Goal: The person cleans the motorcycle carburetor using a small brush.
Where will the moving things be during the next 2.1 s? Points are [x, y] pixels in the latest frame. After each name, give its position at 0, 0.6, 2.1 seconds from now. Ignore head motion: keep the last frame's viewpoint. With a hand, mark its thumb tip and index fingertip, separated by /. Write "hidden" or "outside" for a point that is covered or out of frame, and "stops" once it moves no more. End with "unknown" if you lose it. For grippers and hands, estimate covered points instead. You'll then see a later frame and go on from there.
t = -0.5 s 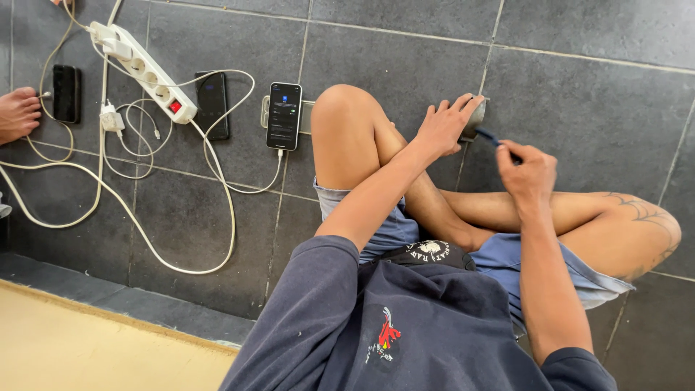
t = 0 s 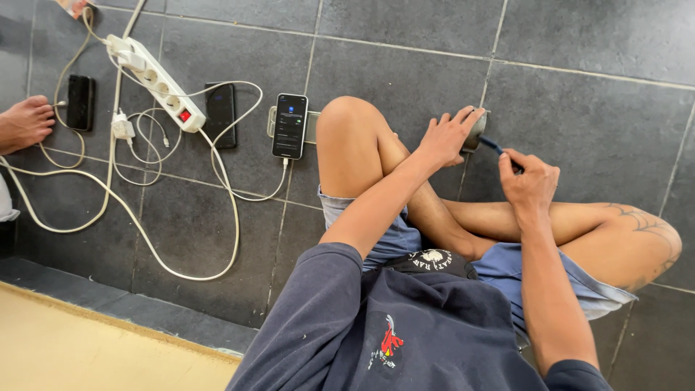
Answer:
small dark blue brush: [498, 150] [497, 151] [489, 162]
right hand: [506, 156]/[505, 150] [504, 158]/[505, 152] [492, 165]/[493, 160]

